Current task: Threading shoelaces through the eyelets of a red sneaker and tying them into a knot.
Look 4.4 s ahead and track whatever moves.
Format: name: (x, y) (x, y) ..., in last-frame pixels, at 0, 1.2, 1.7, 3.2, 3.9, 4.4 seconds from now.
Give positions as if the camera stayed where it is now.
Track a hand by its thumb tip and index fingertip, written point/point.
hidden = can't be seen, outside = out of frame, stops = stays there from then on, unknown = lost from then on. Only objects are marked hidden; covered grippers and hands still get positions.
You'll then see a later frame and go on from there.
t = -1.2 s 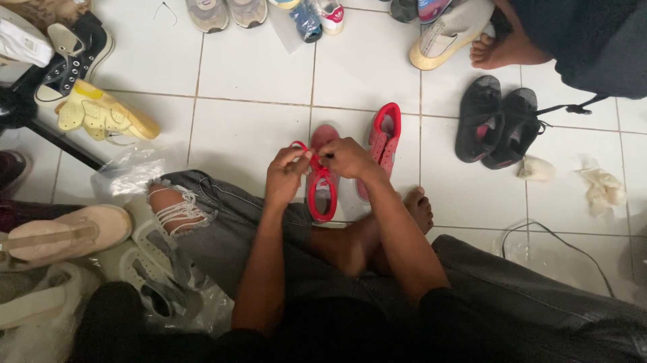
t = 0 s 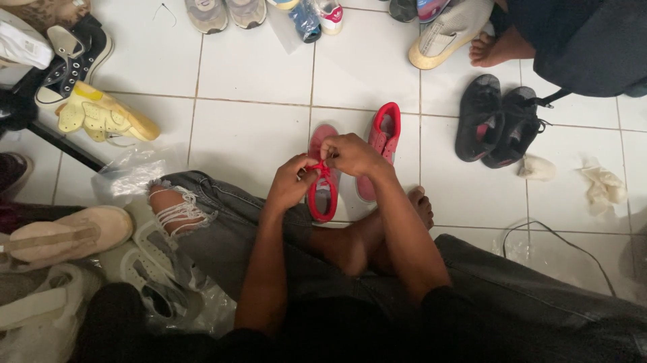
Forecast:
left hand: (319, 171)/(319, 163) (300, 163)/(307, 157) (306, 164)/(309, 159) (308, 174)/(310, 165) (309, 169)/(311, 168) (311, 161)/(306, 163)
right hand: (326, 162)/(325, 158) (335, 186)/(340, 184) (324, 167)/(324, 166) (337, 185)/(340, 186) (332, 195)/(335, 190) (322, 177)/(312, 179)

